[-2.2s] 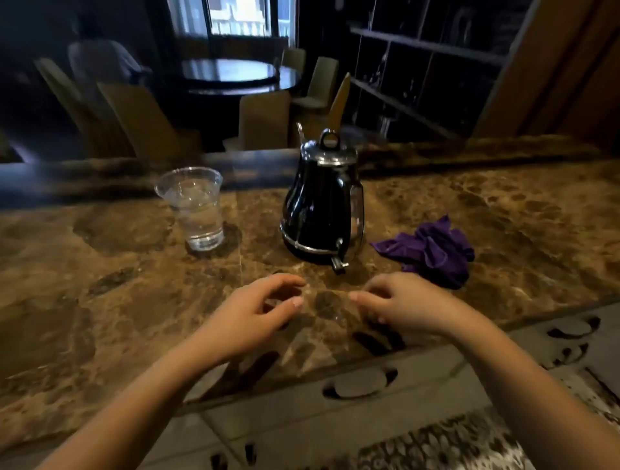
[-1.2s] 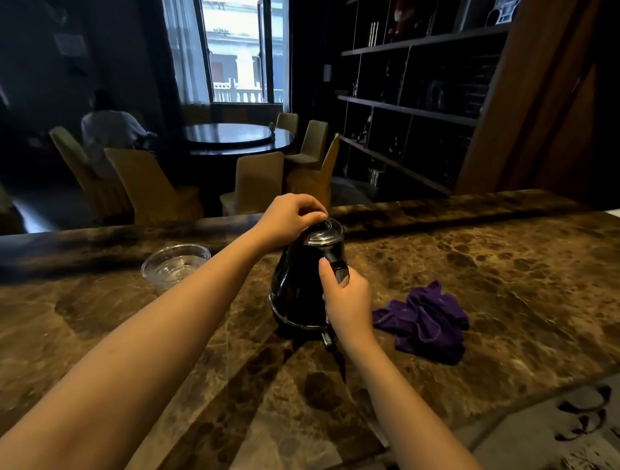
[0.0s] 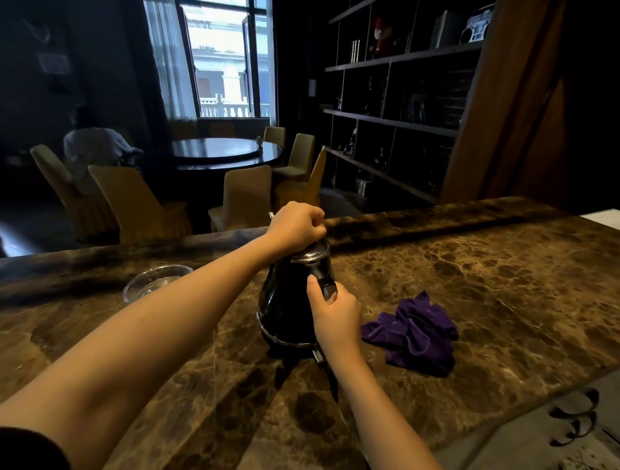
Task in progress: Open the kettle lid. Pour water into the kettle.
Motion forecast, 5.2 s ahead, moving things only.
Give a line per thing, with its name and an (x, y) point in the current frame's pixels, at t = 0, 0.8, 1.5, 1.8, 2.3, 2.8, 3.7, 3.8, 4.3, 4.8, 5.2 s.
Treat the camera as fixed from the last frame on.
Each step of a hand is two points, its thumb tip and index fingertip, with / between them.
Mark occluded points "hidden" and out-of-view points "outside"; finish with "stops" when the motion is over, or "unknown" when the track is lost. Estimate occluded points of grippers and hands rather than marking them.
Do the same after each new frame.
black gooseneck kettle: (294, 301) (294, 302) (278, 308) (273, 309) (266, 306) (261, 302) (269, 296) (271, 295) stops
round metal kettle lid: (308, 249) (266, 251) (161, 423) (168, 421) (162, 416) stops
clear plastic cup: (158, 285) (158, 285) (158, 285) (158, 285) (163, 309) (172, 306) (242, 239) (242, 237) (242, 233) stops
left hand: (326, 225)/(322, 234) (289, 211)/(275, 228) (181, 375)/(162, 398) (191, 378)/(171, 397) (177, 327)/(130, 286) (194, 309)/(158, 270) (261, 244)/(249, 198) (261, 243)/(251, 198) (262, 243)/(262, 197) stops

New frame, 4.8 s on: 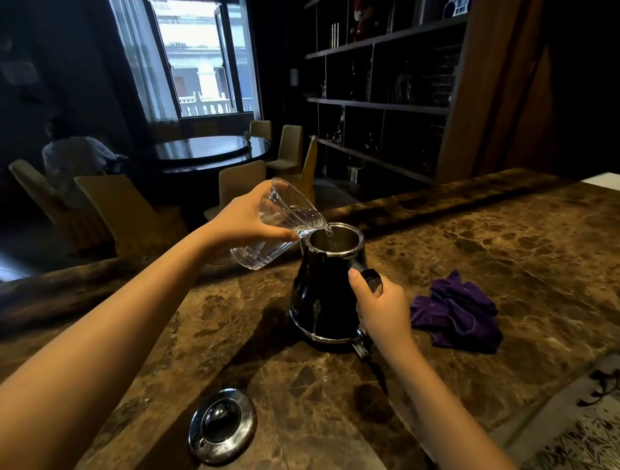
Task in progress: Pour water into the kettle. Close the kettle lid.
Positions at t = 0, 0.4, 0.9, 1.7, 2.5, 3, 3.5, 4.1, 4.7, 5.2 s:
round metal kettle lid: (222, 425) (222, 425) (222, 425) (222, 425) (222, 425) (222, 425) (222, 425) (222, 425) (241, 424) (250, 247)
clear plastic cup: (277, 226) (277, 225) (276, 218) (297, 202) (303, 202) (233, 228) (209, 314) stops
left hand: (297, 235)/(291, 185) (297, 238)/(295, 185) (296, 237)/(300, 178) (301, 237)/(337, 176) (310, 234)/(339, 173) (253, 234)/(215, 201) (230, 320)/(193, 289) (223, 379)/(191, 346) (253, 405)/(255, 392) (241, 229)/(243, 220)

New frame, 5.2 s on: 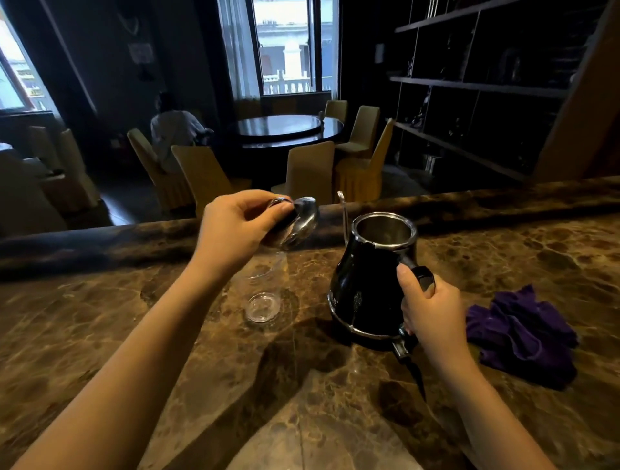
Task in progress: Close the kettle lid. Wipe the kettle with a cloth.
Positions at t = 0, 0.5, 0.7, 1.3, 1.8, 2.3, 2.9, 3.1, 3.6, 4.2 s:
black gooseneck kettle: (375, 281) (388, 279) (387, 275) (384, 271) (387, 270) (389, 278) (381, 280) stops
round metal kettle lid: (294, 222) (378, 222) (369, 225) (375, 240) (369, 228) (357, 221) stops
purple cloth: (522, 335) (522, 335) (522, 335) (522, 335) (522, 335) (501, 324) (512, 318) (499, 318) (502, 319) (491, 321)
left hand: (287, 204)/(292, 195) (394, 203)/(396, 196) (386, 202)/(387, 195) (394, 218)/(393, 207) (390, 213)/(392, 189) (399, 286)/(387, 297) (350, 247)/(357, 291) (348, 248)/(355, 289) (347, 248)/(357, 289) (343, 248)/(348, 288)
right hand: (398, 267)/(404, 299) (404, 281)/(399, 298) (409, 280)/(398, 283) (405, 269)/(400, 296) (370, 284)/(367, 285) (511, 360)/(511, 345) (402, 238)/(395, 232) (389, 271)/(384, 266) (373, 263)/(361, 250) (420, 317)/(415, 311)

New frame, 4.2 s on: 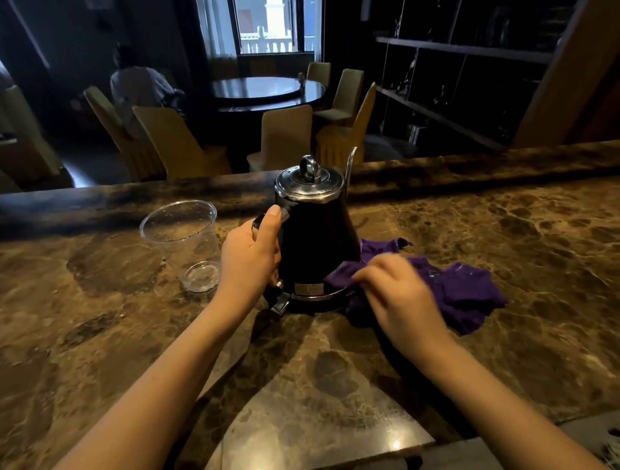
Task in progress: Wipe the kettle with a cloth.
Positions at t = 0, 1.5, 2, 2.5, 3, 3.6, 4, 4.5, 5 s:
black gooseneck kettle: (314, 241) (315, 242) (325, 244) (333, 245) (337, 244) (353, 241) (349, 237) (345, 231) (355, 230)
purple cloth: (436, 287) (387, 277) (366, 272) (372, 285) (378, 291) (407, 278) (413, 283) (389, 297) (431, 290)
left hand: (273, 206)/(278, 252) (273, 205)/(275, 248) (279, 208)/(276, 246) (283, 208)/(276, 242) (283, 202)/(277, 233) (340, 245)/(310, 209) (352, 227)/(311, 197) (352, 165)/(330, 161) (360, 171)/(363, 167)
right hand: (363, 285)/(359, 278) (372, 285)/(360, 264) (367, 211)/(367, 181) (392, 232)/(383, 208) (387, 268)/(384, 234) (426, 212)/(413, 196) (433, 223)/(421, 206) (357, 305)/(345, 270) (469, 249)/(491, 220)

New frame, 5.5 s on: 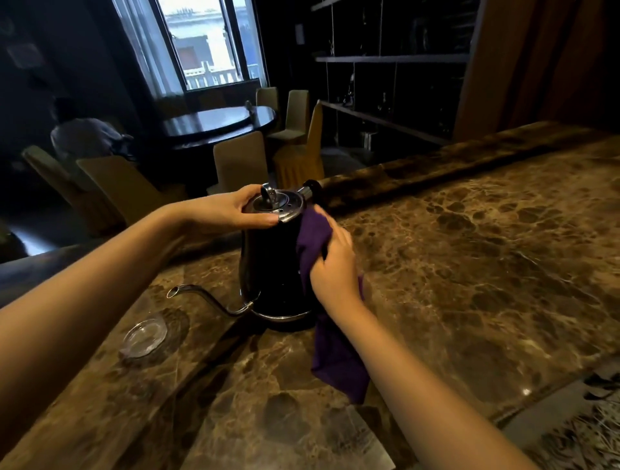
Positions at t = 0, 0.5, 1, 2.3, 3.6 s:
purple cloth: (330, 305) (347, 318) (342, 331) (377, 354) (388, 296)
left hand: (276, 223)/(281, 195) (276, 223)/(291, 194) (278, 219)/(293, 193) (278, 222)/(286, 192) (267, 212)/(261, 174)
right hand: (317, 239)/(316, 206) (375, 252)/(365, 232) (348, 277)/(335, 262) (346, 296)/(343, 267) (392, 283)/(402, 265)

